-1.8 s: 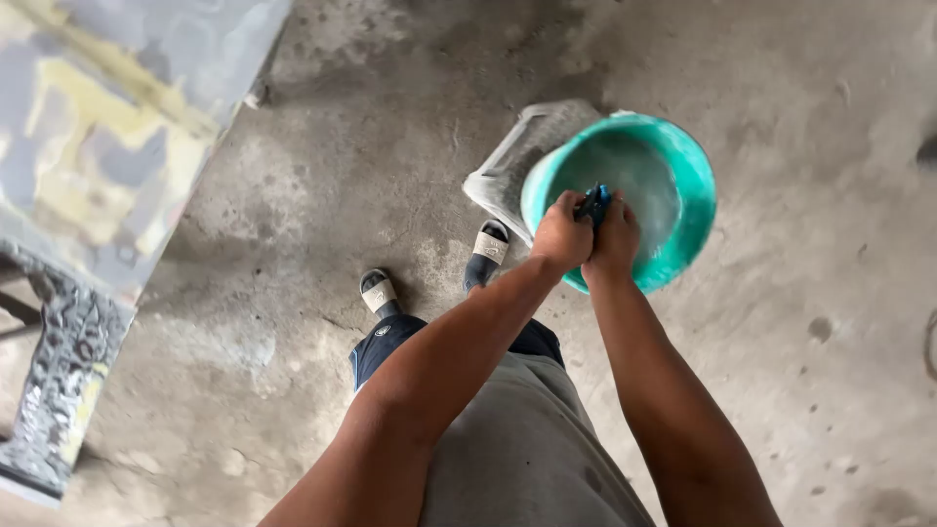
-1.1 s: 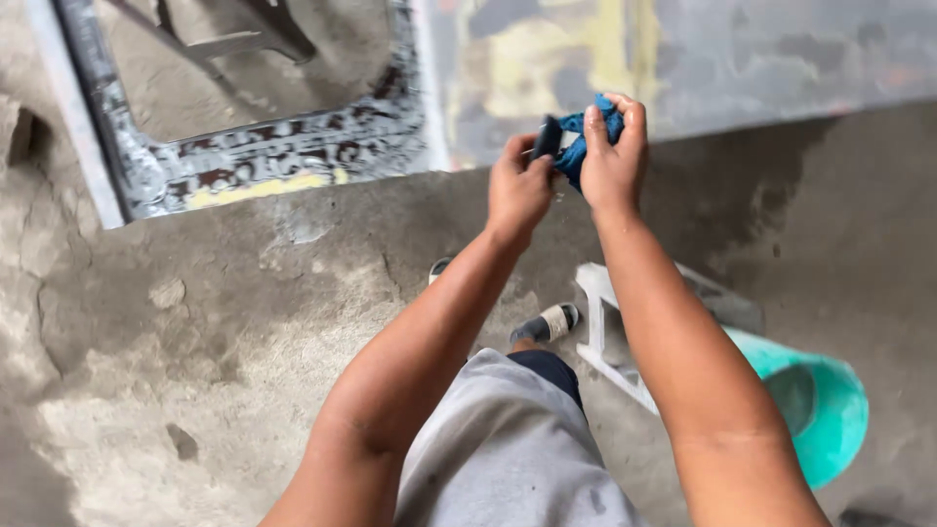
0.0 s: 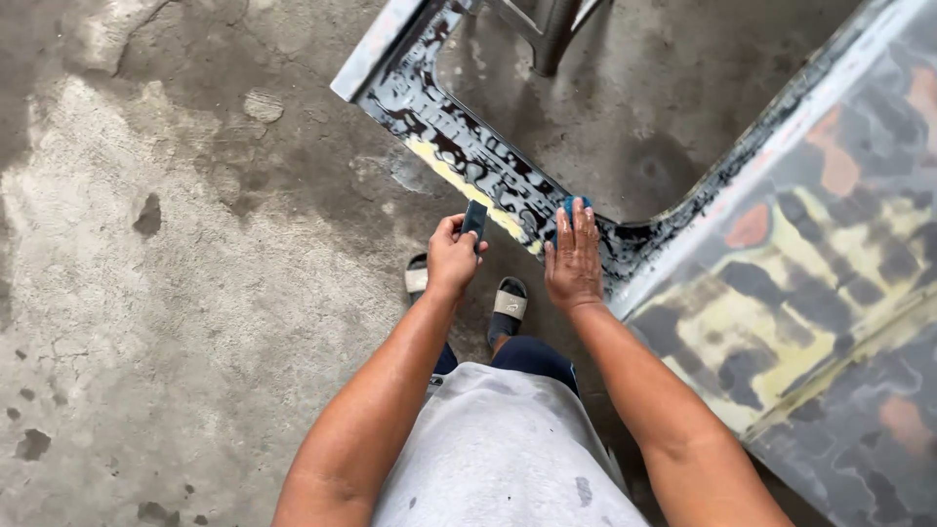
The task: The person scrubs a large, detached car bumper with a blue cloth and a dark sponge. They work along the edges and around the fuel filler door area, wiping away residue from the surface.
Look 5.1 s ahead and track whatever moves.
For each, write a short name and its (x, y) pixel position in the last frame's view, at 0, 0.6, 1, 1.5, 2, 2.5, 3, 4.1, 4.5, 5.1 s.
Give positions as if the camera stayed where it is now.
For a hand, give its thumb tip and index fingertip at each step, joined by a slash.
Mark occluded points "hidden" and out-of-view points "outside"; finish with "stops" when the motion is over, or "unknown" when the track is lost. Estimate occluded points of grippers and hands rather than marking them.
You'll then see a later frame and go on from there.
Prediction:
blue cloth: (575, 214) (432, 94) (373, 54) outside outside outside outside outside outside outside
dark sanding sponge: (473, 224) (350, 139) (303, 82) (358, 27) outside outside outside outside outside outside
left hand: (474, 232)/(472, 218) (349, 146)/(351, 135) (302, 88)/(307, 82) (354, 47)/(359, 18) (429, 13)/outside (426, 9)/outside (418, 5)/outside outside outside outside
right hand: (549, 246)/(562, 210) (421, 118)/(430, 84) (358, 90)/(368, 52) (442, 4)/outside outside outside outside outside outside outside

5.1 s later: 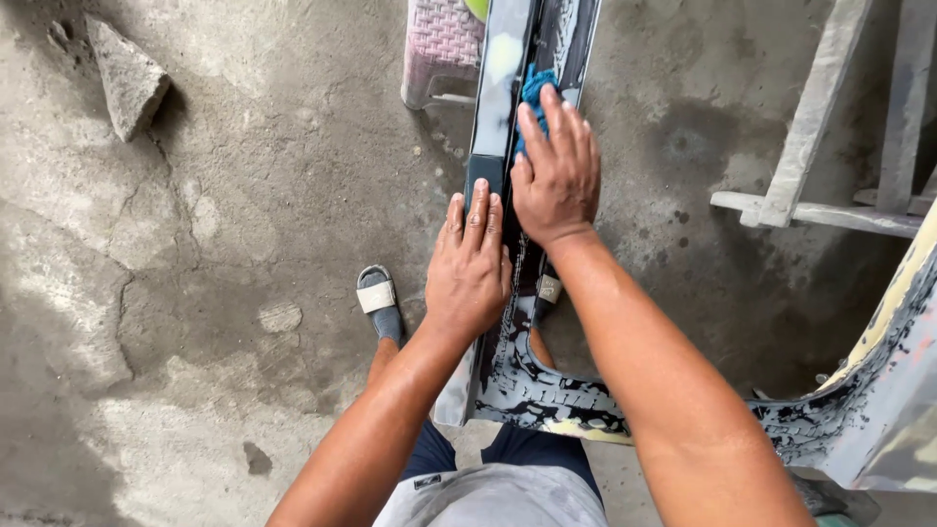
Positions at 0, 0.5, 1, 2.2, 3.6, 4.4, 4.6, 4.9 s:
blue cloth: (534, 102) (535, 90) (534, 92) (536, 87) (531, 96) (491, 352) (499, 347) (490, 346)
dark sanding sponge: (485, 179) (501, 53) (500, 65) outside (466, 314) (459, 344) (484, 294) (452, 397)
left hand: (500, 246)/(489, 192) (514, 128)/(506, 67) (514, 139)/(510, 80) (514, 83)/(511, 12) (464, 364)/(470, 325) (450, 394)/(462, 356) (474, 355)/(483, 311) (455, 440)/(459, 408)
right hand: (520, 153)/(525, 99) (527, 138)/(535, 87) (524, 141)/(537, 92) (525, 143)/(536, 94) (525, 142)/(537, 90) (485, 389)/(489, 358) stops

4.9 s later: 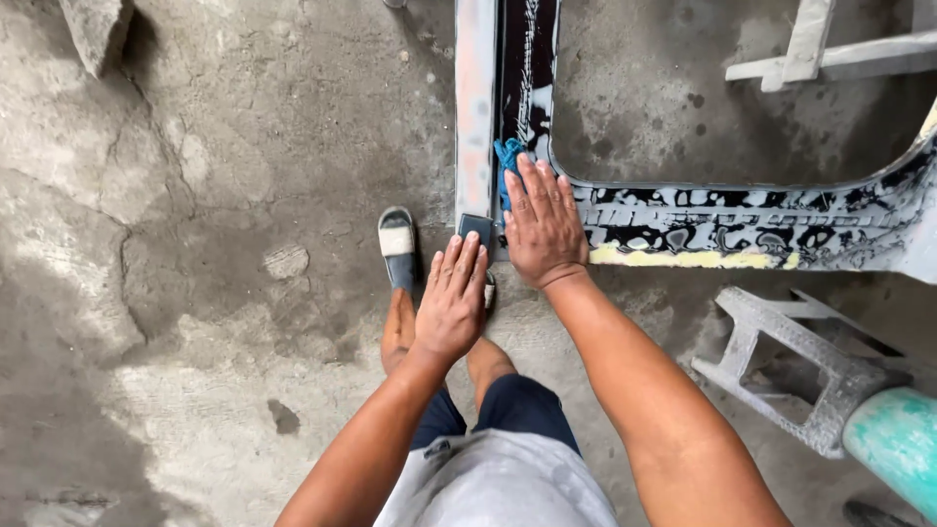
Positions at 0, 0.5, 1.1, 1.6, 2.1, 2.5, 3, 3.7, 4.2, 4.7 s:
dark sanding sponge: (473, 234) (472, 237) (476, 240) (473, 240) (477, 190) (483, 96) (470, 101) (475, 63) (468, 113) (477, 135)
left hand: (482, 284)/(482, 243) (482, 293)/(479, 251) (487, 287)/(483, 246) (484, 295)/(479, 254) (490, 242)/(486, 205) (495, 166)/(492, 117) (481, 159)/(475, 109) (487, 141)/(484, 90) (476, 170)/(474, 122) (469, 194)/(480, 150)

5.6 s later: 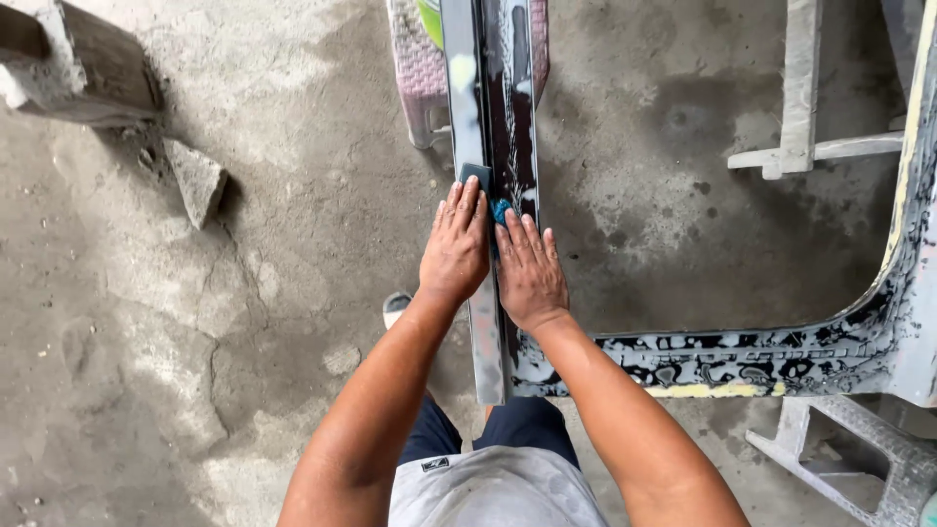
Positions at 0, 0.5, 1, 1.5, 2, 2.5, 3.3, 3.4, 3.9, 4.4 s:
blue cloth: (502, 214) (492, 70) outside outside outside outside outside outside outside outside
dark sanding sponge: (473, 180) (464, 40) outside outside outside outside outside outside outside outside
left hand: (485, 229)/(479, 190) (450, 100)/(465, 54) (433, 11)/outside outside outside outside outside outside outside outside
right hand: (502, 262)/(501, 225) (487, 125)/(492, 79) (478, 26)/outside outside outside outside outside outside outside outside

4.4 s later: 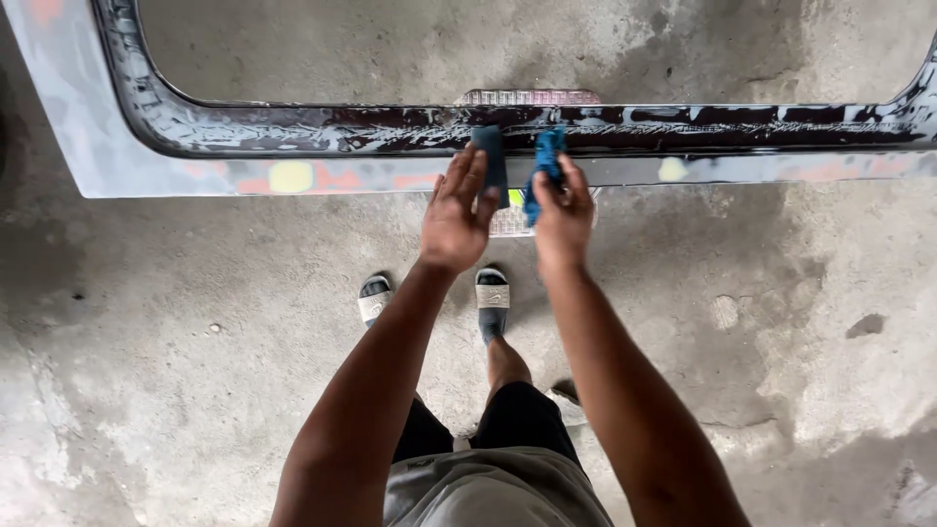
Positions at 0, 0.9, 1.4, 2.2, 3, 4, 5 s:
blue cloth: (545, 170) (286, 99) (360, 108) (453, 118) (217, 105) (190, 84) (192, 85)
dark sanding sponge: (489, 161) (368, 162) (473, 167) (568, 154) (396, 152) (372, 145) (267, 178)
left hand: (496, 193)/(479, 150) (308, 146)/(286, 105) (379, 153)/(354, 106) (428, 160)/(453, 117) (216, 143)/(208, 94) (196, 138)/(179, 89) (198, 135)/(180, 83)
right hand: (539, 175)/(555, 156) (400, 193)/(394, 162) (502, 209)/(482, 164) (575, 194)/(570, 164) (390, 175)/(392, 159) (386, 194)/(380, 164) (284, 199)/(270, 190)

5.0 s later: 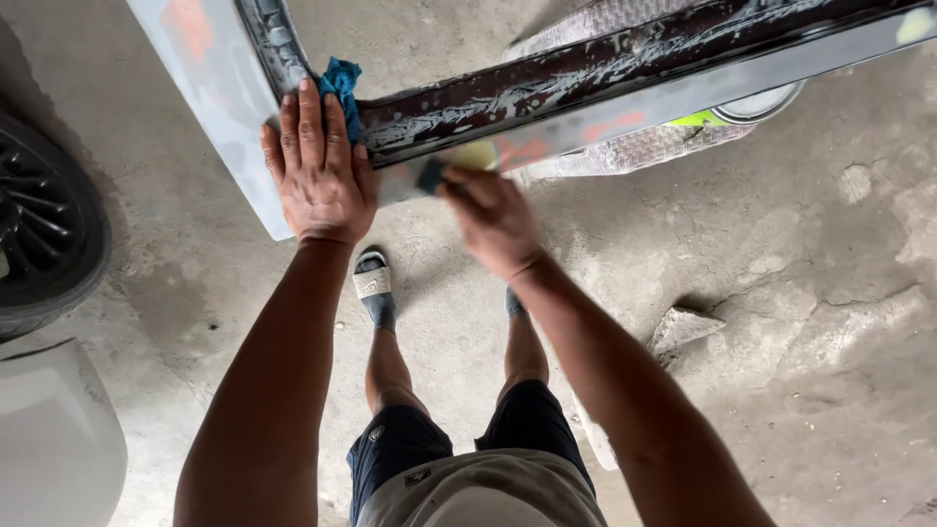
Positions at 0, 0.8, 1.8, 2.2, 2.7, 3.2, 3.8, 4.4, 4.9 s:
blue cloth: (340, 94) (338, 93) (339, 94) (338, 94) (337, 94) (339, 95) (345, 94) (337, 94) (419, 160)
dark sanding sponge: (435, 177) (611, 112) (510, 127) (427, 170) (501, 145) (586, 136) (585, 112) (585, 113) (603, 110)
left hand: (358, 150)/(328, 96) (361, 149)/(329, 93) (357, 149)/(325, 94) (357, 150)/(326, 95) (357, 148)/(326, 93) (358, 145)/(326, 91) (358, 149)/(328, 94) (364, 149)/(332, 95) (422, 227)/(436, 181)
right hand: (456, 195)/(443, 190) (595, 137)/(600, 124) (512, 156)/(499, 142) (436, 198)/(433, 186) (497, 178)/(499, 157) (581, 153)/(585, 137) (568, 145)/(563, 119) (581, 153)/(582, 112) (596, 148)/(596, 111)

